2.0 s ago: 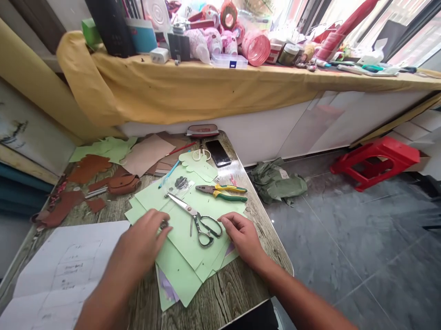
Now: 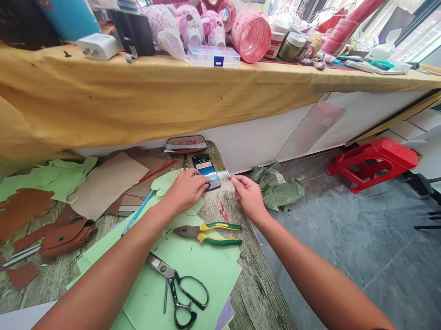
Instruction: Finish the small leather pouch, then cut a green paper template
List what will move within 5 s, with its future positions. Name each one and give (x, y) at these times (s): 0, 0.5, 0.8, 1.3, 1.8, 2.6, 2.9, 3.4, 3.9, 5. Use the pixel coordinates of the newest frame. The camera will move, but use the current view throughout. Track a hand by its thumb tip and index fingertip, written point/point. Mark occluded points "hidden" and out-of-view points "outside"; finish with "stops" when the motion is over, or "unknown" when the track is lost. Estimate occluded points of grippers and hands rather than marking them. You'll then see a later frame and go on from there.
small clear plastic bag: (223, 176) (219, 188) stops
left hand: (205, 182)/(210, 180) (185, 188)/(185, 176) (172, 263)/(180, 257) (172, 319)/(179, 302) (189, 305)/(193, 297) (183, 304)/(193, 298) (176, 309)/(193, 298) (179, 309)/(191, 285) (180, 305)/(194, 281) (123, 265)/(116, 265)
right hand: (230, 178)/(227, 180) (242, 208)/(236, 209) (232, 251)/(225, 250) (220, 272)/(214, 267) (218, 274)/(214, 268) (216, 274)/(212, 269) (215, 274)/(211, 269) (201, 294)/(197, 290) (203, 293)/(199, 293) (203, 293)/(203, 296)

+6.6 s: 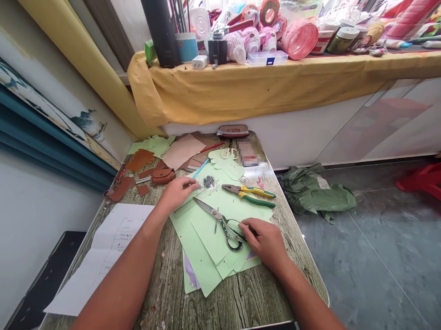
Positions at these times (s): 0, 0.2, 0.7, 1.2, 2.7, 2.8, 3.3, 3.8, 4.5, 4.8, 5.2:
clear bag of dark metal snaps: (209, 182) (208, 182) (198, 177) (190, 169) (186, 168) (188, 162) (184, 164) stops
left hand: (199, 184)/(198, 184) (199, 185)/(196, 187) (192, 171)/(190, 173) (180, 159)/(179, 157) (190, 179)/(188, 180) (189, 169)/(188, 170) (188, 154)/(189, 157) (179, 154)/(182, 159) (185, 159)/(185, 163) (180, 162)/(186, 160) (179, 149)/(181, 149)

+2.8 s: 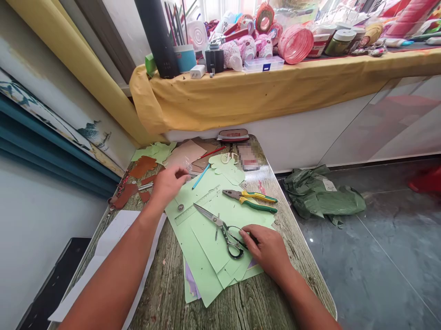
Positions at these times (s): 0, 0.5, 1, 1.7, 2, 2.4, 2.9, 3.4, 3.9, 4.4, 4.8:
black-handled scissors: (221, 225) (221, 225) (221, 225) (221, 225) (221, 225) (221, 225) (222, 225) (232, 208) (233, 214) (229, 218) (227, 219)
metal punch rod: (216, 234) (216, 234) (216, 234) (216, 234) (216, 234) (216, 234) (216, 234) (216, 225) (216, 221) (174, 186) hidden
left hand: (189, 175)/(188, 176) (188, 160)/(189, 163) (180, 161)/(183, 165) (185, 166)/(185, 169) (180, 168)/(187, 166) (179, 156)/(182, 155) (209, 220)/(212, 210) (221, 238)/(217, 238) (211, 224)/(210, 230) (175, 191)/(174, 194) (181, 189)/(182, 190)
right hand: (242, 230)/(241, 235) (242, 230)/(241, 236) (242, 231)/(241, 235) (243, 231)/(241, 235) (243, 231)/(241, 236) (243, 231)/(241, 236) (244, 230)/(243, 237) (256, 222)/(252, 227) (255, 224)/(252, 228) (251, 226)/(249, 231) (247, 227)/(247, 232)

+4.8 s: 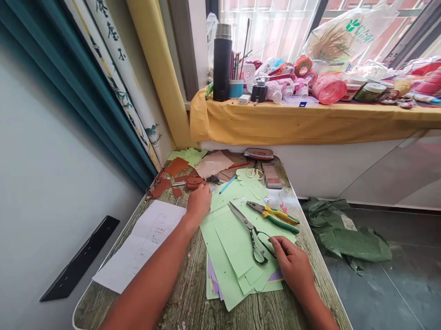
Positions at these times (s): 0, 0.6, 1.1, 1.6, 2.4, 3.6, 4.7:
pair of metal setting rods: (178, 183) hidden hidden hidden (218, 183) (212, 183) hidden
yellow and green pliers: (268, 212) (268, 212) (268, 212) (268, 212) (268, 212) (265, 210) (275, 199)
left hand: (209, 192)/(209, 193) (178, 187)/(180, 182) (178, 186)/(179, 182) unknown
right hand: (271, 238)/(268, 245) (268, 236)/(266, 243) (269, 238)/(266, 244) (269, 238)/(265, 244) (268, 238)/(264, 244) (267, 219)/(269, 201) (262, 210)/(258, 213)

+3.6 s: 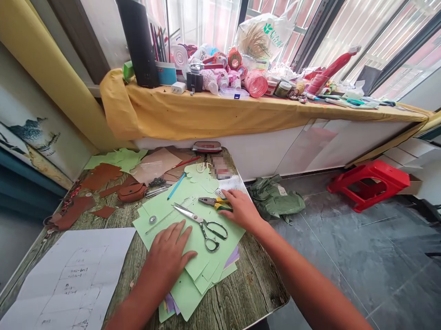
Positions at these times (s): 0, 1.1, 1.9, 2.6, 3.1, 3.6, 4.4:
yellow and green pliers: (218, 203) (226, 190) stops
scalloped green paper template: (201, 177) (201, 177) (203, 182) (195, 188) (186, 190) (188, 187) (191, 186)
light blue pen: (176, 186) (182, 178) (202, 191) stops
left hand: (188, 246)/(190, 230) (180, 185)/(177, 183) (192, 175)/(187, 178) (189, 180)/(183, 182) (189, 182)/(184, 182) (193, 184)/(188, 185) (194, 182)/(189, 183)
right hand: (220, 211)/(221, 193) (213, 204)/(210, 208) (225, 195)/(220, 198) (223, 196)/(219, 198) (221, 198)/(217, 202) (214, 192)/(212, 190) (213, 183)/(213, 184)

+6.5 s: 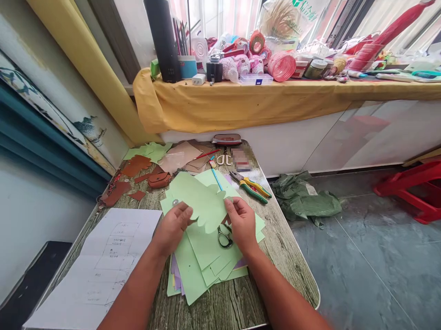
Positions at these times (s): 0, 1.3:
scalloped green paper template: (200, 200) (218, 206)
left hand: (193, 204)/(187, 215) (197, 206)/(203, 209)

